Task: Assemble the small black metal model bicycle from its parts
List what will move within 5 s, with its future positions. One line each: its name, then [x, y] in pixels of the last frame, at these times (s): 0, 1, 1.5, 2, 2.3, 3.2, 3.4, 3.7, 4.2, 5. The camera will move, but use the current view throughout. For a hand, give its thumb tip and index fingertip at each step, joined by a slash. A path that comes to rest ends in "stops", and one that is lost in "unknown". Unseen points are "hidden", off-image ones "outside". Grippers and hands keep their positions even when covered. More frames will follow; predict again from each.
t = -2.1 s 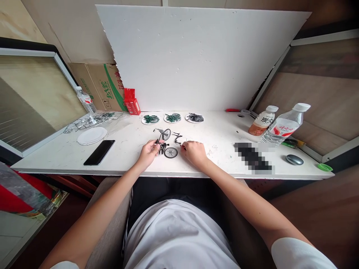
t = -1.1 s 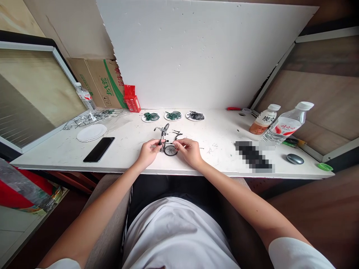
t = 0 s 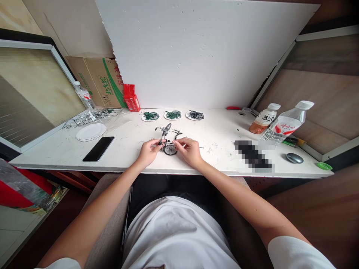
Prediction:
right hand: [174, 142]/[173, 144] [173, 142]/[172, 144] [172, 144]/[172, 144] [173, 144]/[170, 143] [173, 145]/[169, 144] [179, 147]/[171, 144] [179, 146]/[171, 143] [179, 146]/[172, 143] [180, 146]/[172, 144] [175, 143]/[171, 142]

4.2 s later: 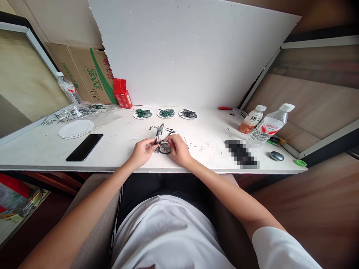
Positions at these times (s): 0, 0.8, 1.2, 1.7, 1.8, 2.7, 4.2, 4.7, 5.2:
right hand: [172, 144]/[165, 142] [168, 141]/[164, 140] [166, 145]/[163, 142] stops

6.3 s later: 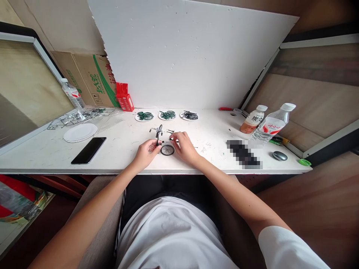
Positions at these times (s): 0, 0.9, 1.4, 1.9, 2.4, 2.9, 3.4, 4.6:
right hand: [174, 141]/[170, 139] [185, 138]/[182, 132] [185, 146]/[186, 143] [184, 141]/[184, 142] [177, 138]/[175, 138] [166, 146]/[168, 145] [163, 148]/[165, 150] [161, 150]/[162, 149]

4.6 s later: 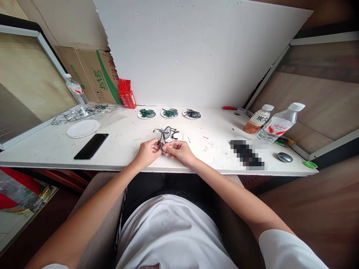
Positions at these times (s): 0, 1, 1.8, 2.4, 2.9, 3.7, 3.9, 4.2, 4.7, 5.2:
black model bicycle frame with front wheel: [163, 139] [166, 138] [163, 136] [163, 137] [161, 135] [162, 136] [162, 136] [160, 134] stops
left hand: [164, 150]/[164, 144] [164, 153]/[166, 142] [164, 145]/[163, 142] [166, 149]/[164, 143] [163, 147]/[161, 141] [165, 147]/[162, 142] [164, 145]/[161, 142] [162, 143]/[158, 140] stops
right hand: [163, 148]/[164, 147] [165, 148]/[165, 147] [165, 148]/[170, 141] [165, 148]/[167, 146] [164, 149]/[163, 145] [164, 149]/[163, 145] [164, 151]/[161, 145] [167, 145]/[165, 143] [176, 140]/[173, 134] [175, 140]/[173, 139]

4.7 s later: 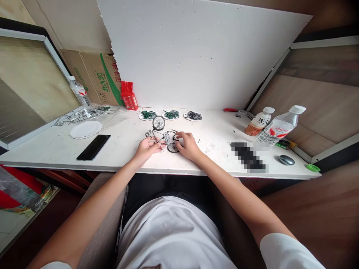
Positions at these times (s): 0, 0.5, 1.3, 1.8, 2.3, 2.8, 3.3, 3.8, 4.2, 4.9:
black model bicycle frame with front wheel: [159, 135] [160, 136] [157, 135] [155, 134] [152, 133] [154, 134] [157, 135] stops
right hand: [178, 142]/[175, 136] [177, 141]/[175, 141] [171, 144]/[169, 148] [171, 159]/[172, 158] [175, 147]/[171, 150] [171, 147]/[169, 150] [169, 151]/[168, 152] stops

